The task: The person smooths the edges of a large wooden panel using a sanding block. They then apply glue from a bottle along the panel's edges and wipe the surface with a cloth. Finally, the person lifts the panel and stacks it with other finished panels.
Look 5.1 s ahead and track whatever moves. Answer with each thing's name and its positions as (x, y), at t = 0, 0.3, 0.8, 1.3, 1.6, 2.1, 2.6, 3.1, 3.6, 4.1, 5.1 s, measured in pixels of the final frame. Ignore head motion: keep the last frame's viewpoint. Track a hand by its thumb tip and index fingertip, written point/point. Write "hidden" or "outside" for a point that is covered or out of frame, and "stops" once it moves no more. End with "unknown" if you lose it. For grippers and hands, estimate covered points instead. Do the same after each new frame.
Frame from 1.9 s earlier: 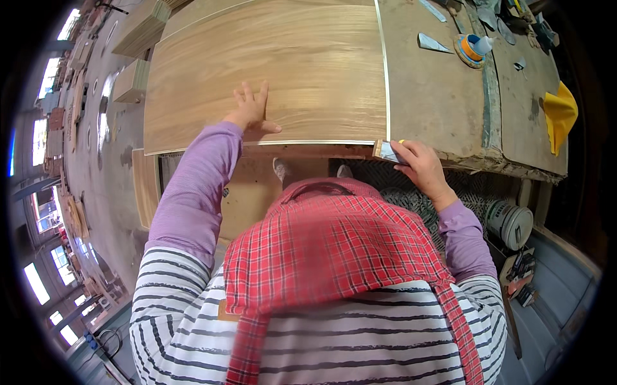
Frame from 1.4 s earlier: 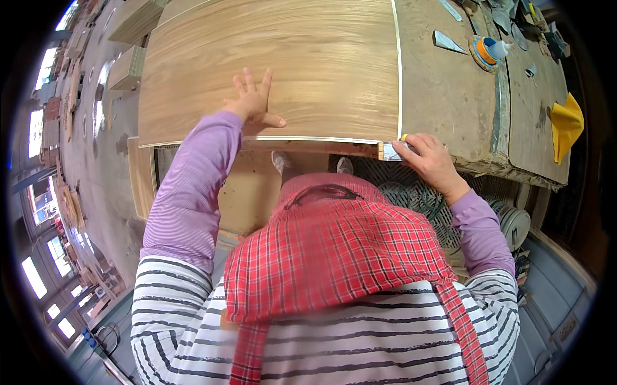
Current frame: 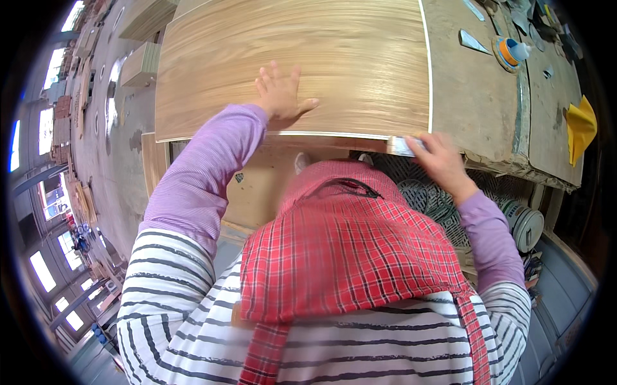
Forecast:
wooden sanding block: (407, 146) (306, 140) (314, 139) (267, 132) (243, 134) (298, 134) (161, 133) (208, 135) (202, 133) (412, 155) (425, 167)
large white-edged wooden panel: (299, 63) (299, 63) (299, 63) (299, 63) (299, 63) (299, 63) (299, 63) (299, 63) (299, 63) (299, 63) (310, 47)
left hand: (316, 103)/(295, 67) (326, 100)/(307, 67) (209, 110)/(198, 84) (213, 106)/(201, 78) (212, 105)/(200, 78) (180, 108)/(187, 80) (190, 104)/(194, 80) (190, 111)/(196, 81) (184, 115)/(190, 81) (266, 126)/(282, 71) (342, 124)/(360, 105)
right hand: (419, 158)/(408, 139) (320, 147)/(304, 132) (330, 152)/(308, 130) (281, 145)/(265, 124) (257, 144)/(241, 126) (310, 149)/(289, 126) (168, 138)/(159, 126) (219, 143)/(203, 128) (211, 139)/(201, 128) (424, 163)/(412, 148) (426, 181)/(431, 157)

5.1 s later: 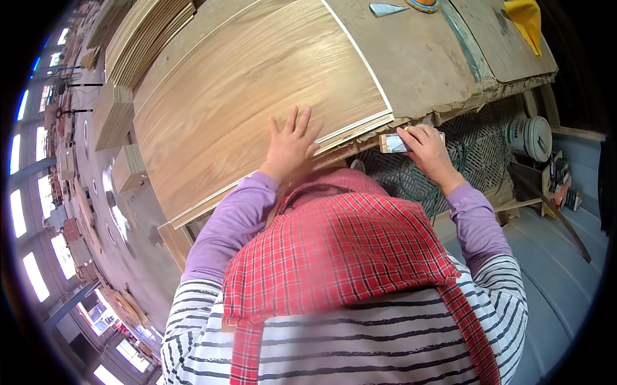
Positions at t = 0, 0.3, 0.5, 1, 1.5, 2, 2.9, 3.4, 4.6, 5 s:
wooden sanding block: (402, 142) (398, 129) (398, 127) (396, 125) (397, 143) (414, 175) (412, 177) (408, 172) (448, 59) (448, 59)
left hand: (315, 146)/(321, 121) (313, 134)/(307, 104) (260, 162)/(243, 128) (243, 181)/(225, 148) (322, 181)/(331, 153) (333, 157)/(348, 136) (326, 156)/(342, 137) (334, 150)/(347, 133) (348, 170)/(345, 145) (355, 154)/(348, 137)
right hand: (411, 153)/(402, 131) (407, 136)/(393, 122) (404, 133)/(391, 123) (404, 131)/(389, 122) (402, 157)/(401, 133) (413, 188)/(419, 164) (412, 190)/(416, 168) (406, 185)/(414, 162) outside outside

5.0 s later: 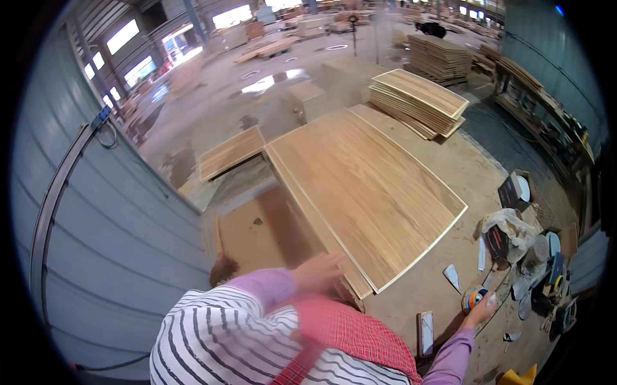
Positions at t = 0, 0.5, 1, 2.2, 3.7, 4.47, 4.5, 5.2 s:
white glue bottle: (488, 300) (400, 295) (334, 277) (319, 272) (320, 264) stops
left hand: (329, 279)/(341, 272) (330, 280)/(346, 272) (340, 293)/(360, 276) (328, 282)/(328, 285) (330, 274)/(327, 276) stops
right hand: (490, 293)/(493, 295) (398, 291)/(400, 289) (335, 283)/(344, 274) (361, 297)/(382, 275) stops

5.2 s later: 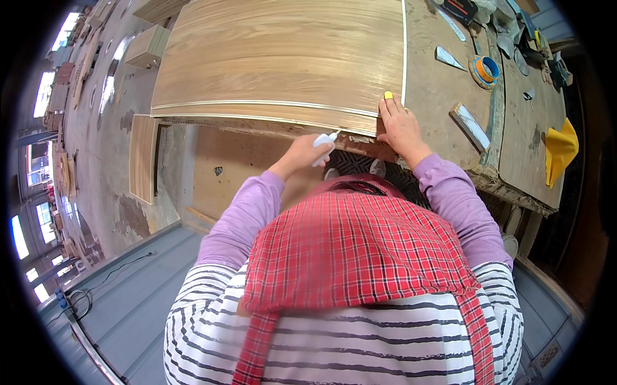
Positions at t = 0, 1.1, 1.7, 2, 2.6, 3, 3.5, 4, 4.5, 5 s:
white glue bottle: (323, 146) (330, 139) (334, 134) (332, 133) (293, 60) (302, 62) stops
tapered metal scraper blade: (447, 58) (399, 132) (368, 167) (365, 156) (365, 137) (376, 138) (339, 131) (362, 136) (357, 135) (349, 133)
left hand: (331, 145)/(329, 148) (347, 140)/(349, 135) (354, 140)/(351, 133) (350, 135)/(345, 127) (301, 58)/(293, 55) (307, 63)/(301, 59) stops
right hand: (383, 138)/(383, 102) (403, 117)/(401, 114) (376, 157)/(366, 151) (361, 149)/(357, 145) (377, 147)/(369, 138) (390, 148)/(382, 137) (350, 141)/(342, 132) (373, 143)/(366, 134) (368, 143)/(360, 134) (364, 142)/(358, 135)

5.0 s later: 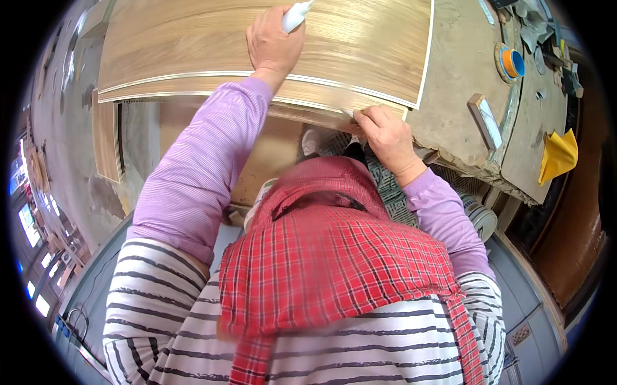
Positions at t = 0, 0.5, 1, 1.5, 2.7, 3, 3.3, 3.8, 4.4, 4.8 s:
white glue bottle: (294, 17) (291, 18) (294, 19) (293, 18) (292, 20) (284, 18) (277, 13) (318, 137) stops
tapered metal scraper blade: (350, 114) (357, 115) (385, 124) (369, 119) (394, 127) (322, 108) (442, 138) (441, 90) stops
left hand: (303, 19)/(293, 11) (300, 20)/(290, 13) (303, 21)/(293, 12) (305, 17)/(294, 11) (302, 20)/(291, 13) (296, 21)/(286, 13) (293, 15)/(280, 5) (328, 138)/(327, 131) (331, 129)/(327, 135) (331, 129)/(325, 134)
right hand: (368, 126)/(362, 118) (376, 127)/(369, 118) (396, 134)/(391, 123) (382, 128)/(375, 117) (409, 135)/(402, 126) (346, 121)/(343, 118) (445, 137)/(445, 130) (439, 95)/(441, 94) stops

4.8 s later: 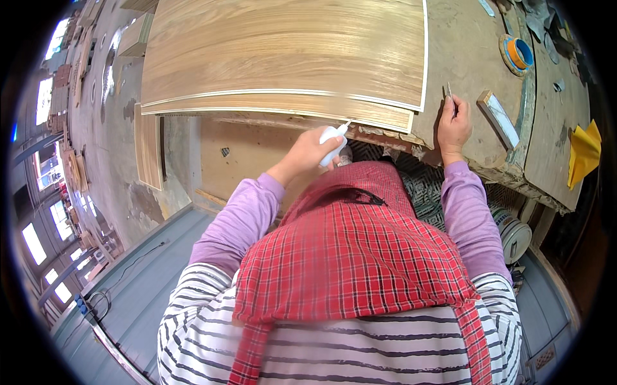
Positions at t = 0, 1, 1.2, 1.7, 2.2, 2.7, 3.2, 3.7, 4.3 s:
white glue bottle: (332, 142) (329, 142) (327, 142) (325, 142) (287, 78) (297, 30) (301, 32) (304, 30) (298, 31)
tapered metal scraper blade: (450, 91) (449, 91) (449, 90) (448, 90) (416, 115) (393, 128) (369, 124) (383, 127) (332, 119)
left hand: (342, 137)/(340, 144) (340, 136)/(337, 143) (337, 136)/(336, 142) (334, 136)/(334, 142) (307, 83)/(306, 74) (306, 30)/(294, 26) (311, 33)/(300, 29) (314, 32)/(302, 30) (310, 28)/(302, 26)
right hand: (448, 99)/(451, 97) (447, 99)/(450, 98) (447, 99)/(450, 97) (448, 99)/(450, 98) (420, 121)/(421, 114) (409, 138)/(399, 128) (383, 133)/(379, 124) (394, 135)/(386, 124) (351, 127)/(342, 119)

